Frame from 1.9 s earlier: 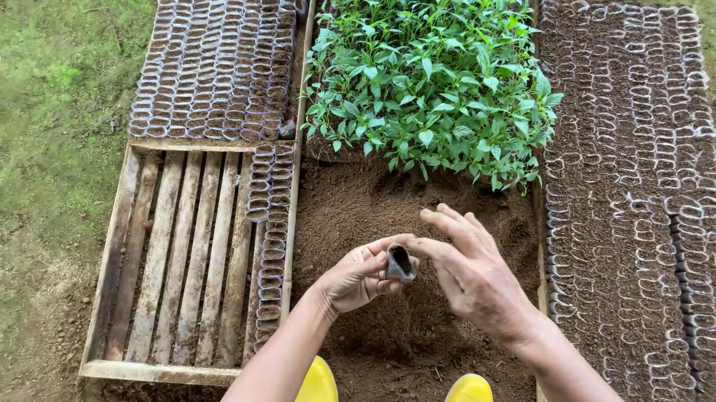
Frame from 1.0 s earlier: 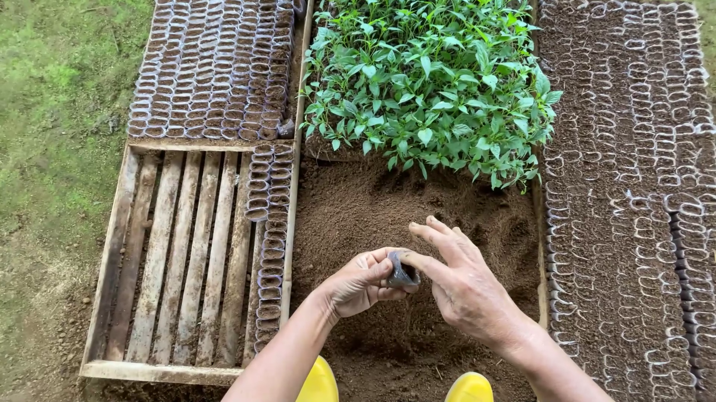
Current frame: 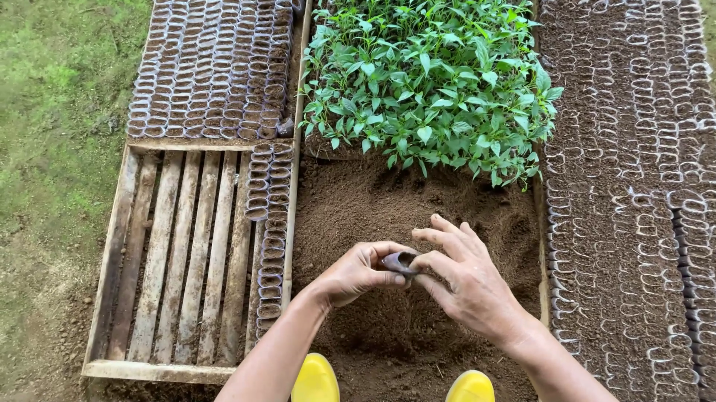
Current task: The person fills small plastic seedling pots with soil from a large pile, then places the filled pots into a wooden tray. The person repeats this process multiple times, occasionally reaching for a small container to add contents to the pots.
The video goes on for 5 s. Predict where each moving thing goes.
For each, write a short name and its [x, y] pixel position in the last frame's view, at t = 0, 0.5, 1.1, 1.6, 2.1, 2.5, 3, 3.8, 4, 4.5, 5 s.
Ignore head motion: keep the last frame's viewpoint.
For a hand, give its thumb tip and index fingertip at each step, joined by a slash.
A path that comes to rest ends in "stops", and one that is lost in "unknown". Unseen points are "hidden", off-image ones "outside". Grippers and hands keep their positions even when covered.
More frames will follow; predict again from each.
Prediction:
small plastic seedling pot: [401, 264] [394, 249] [404, 259] [411, 266] [409, 272] [403, 273] [398, 282] [395, 286] [396, 285] [398, 287] [403, 289]
left hand: [404, 286]/[418, 258] [403, 266]/[405, 235] [416, 276]/[417, 250] [421, 284]/[422, 260] [416, 290]/[427, 264] [414, 294]/[426, 268] [402, 296]/[417, 272] [408, 306]/[421, 282] [406, 303]/[416, 277] [400, 305]/[419, 270] [408, 305]/[423, 282]
right hand: [415, 284]/[412, 269] [458, 245]/[444, 223] [449, 270]/[439, 259] [438, 247]/[428, 239] [449, 280]/[402, 264] [453, 280]/[400, 265] [450, 289]/[412, 254] [443, 306]/[394, 277] [428, 300]/[389, 277] [402, 303]/[396, 279] [409, 292]/[408, 291]

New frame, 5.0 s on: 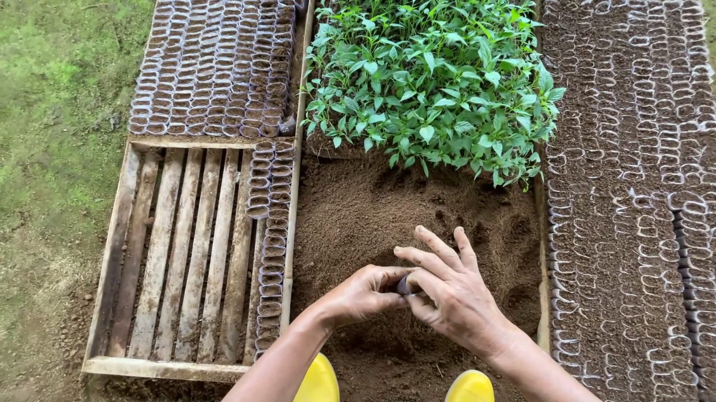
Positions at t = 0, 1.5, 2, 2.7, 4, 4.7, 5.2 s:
small plastic seedling pot: [405, 286] [394, 259] [400, 267] [405, 275] [386, 264] [404, 274] [402, 280]
left hand: [410, 303]/[425, 279] [395, 274]/[402, 245] [407, 285]/[411, 255] [407, 296]/[419, 269] [393, 282]/[397, 256] [411, 297]/[419, 268] [408, 299]/[417, 274]
right hand: [411, 289]/[411, 288] [489, 250]/[471, 227] [449, 273]/[443, 257] [448, 260]/[428, 248] [466, 268]/[459, 243] [432, 277]/[419, 264] [444, 279]/[403, 260]

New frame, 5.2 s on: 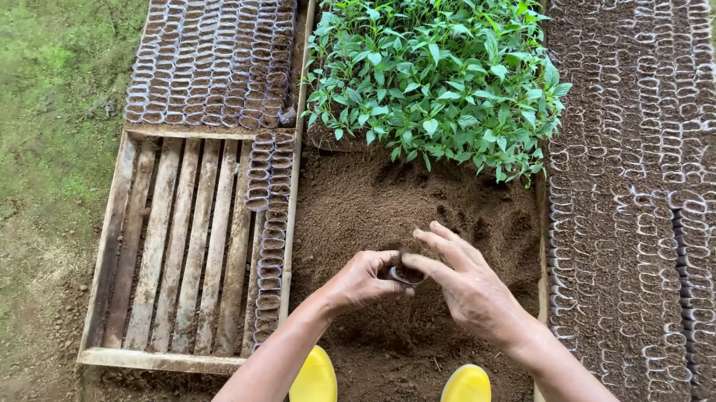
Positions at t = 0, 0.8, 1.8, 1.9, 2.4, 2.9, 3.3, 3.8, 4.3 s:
small plastic seedling pot: [405, 275] [405, 268] [403, 276] [404, 277] [415, 282] [402, 286] [405, 271] [410, 313] [405, 299]
small plastic seedling pot: hidden hidden hidden hidden hidden hidden [460, 223] outside hidden
left hand: [411, 294]/[420, 269] [411, 290]/[415, 259] [415, 298]/[430, 272] [417, 300]/[431, 274] [420, 308]/[436, 276] [420, 306]/[428, 290] [414, 287]/[423, 254] [401, 314]/[421, 306] [404, 304]/[414, 292]
right hand: [447, 274]/[407, 255] [442, 281]/[443, 249] [450, 288]/[403, 271] [454, 290]/[403, 271] [462, 290]/[434, 244] [452, 304]/[404, 275] [428, 288]/[417, 262] [438, 305]/[418, 312] [441, 304]/[398, 277]

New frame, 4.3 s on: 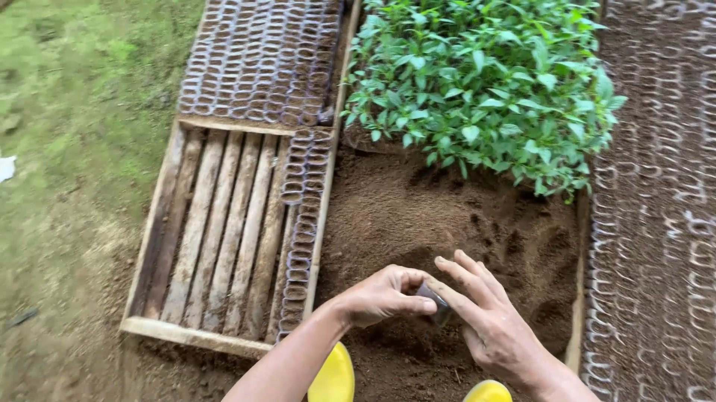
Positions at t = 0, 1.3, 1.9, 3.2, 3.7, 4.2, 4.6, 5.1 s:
small plastic seedling pot: [434, 304] [285, 216] [287, 216] [290, 208] stops
left hand: [433, 308]/[443, 298] [289, 220]/[280, 203] [288, 218]/[280, 189] [282, 220]/[276, 195] [279, 218]/[277, 193] [289, 205]/[283, 196] stops
right hand: [471, 313]/[430, 280] [517, 331]/[502, 299] [513, 329]/[495, 303] stops

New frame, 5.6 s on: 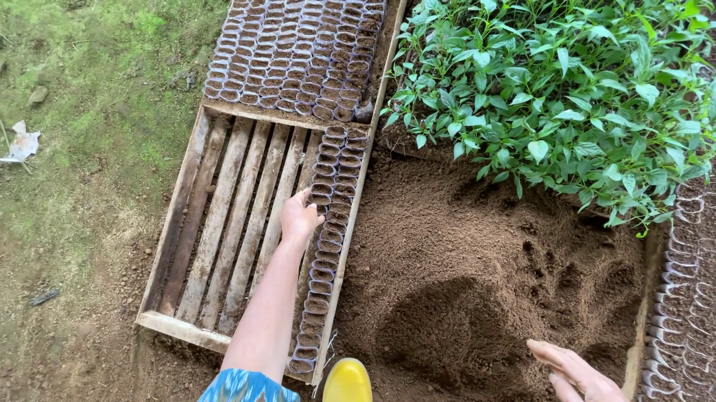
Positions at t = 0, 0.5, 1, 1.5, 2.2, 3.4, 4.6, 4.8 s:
left hand: [314, 209]/[306, 190] [315, 207]/[309, 187] [317, 216]/[306, 188] [307, 216]/[302, 189] [309, 234]/[311, 203] outside outside outside
right hand: [555, 376]/[532, 344] [555, 379]/[529, 345] [554, 377]/[528, 345] [554, 375]/[529, 343] outside/[554, 391] outside outside outside

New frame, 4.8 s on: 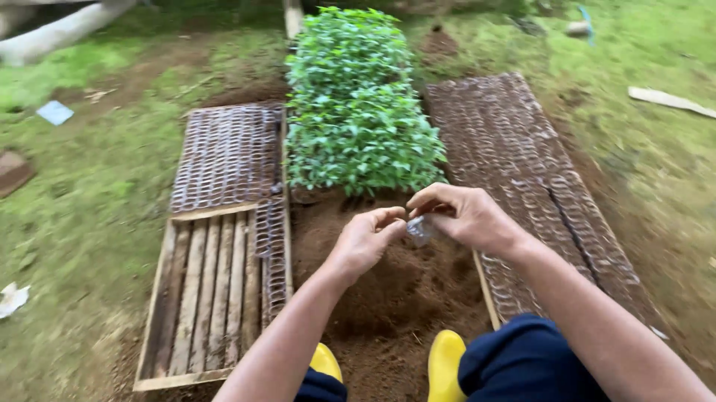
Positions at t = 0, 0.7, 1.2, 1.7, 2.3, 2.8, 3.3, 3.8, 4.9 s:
small plastic seedling pot: [417, 229] [348, 201] [361, 205] [361, 217] [367, 247] [375, 254] [368, 238] [371, 233] [371, 244]
left hand: [407, 225]/[407, 209] [344, 204]/[343, 207] [369, 214]/[358, 200] [360, 218]/[358, 209] [362, 248]/[358, 241] [372, 258]/[364, 258] [359, 242]/[358, 248] [363, 238]/[356, 242] [363, 244]/[364, 248]
right hand: [423, 222]/[407, 207] [382, 207]/[372, 200] [368, 216]/[371, 212] [369, 228]/[366, 228] [375, 248]/[368, 239] [386, 241]/[376, 248] [387, 224]/[363, 237] [428, 242]/[418, 245] [376, 201]/[369, 214]

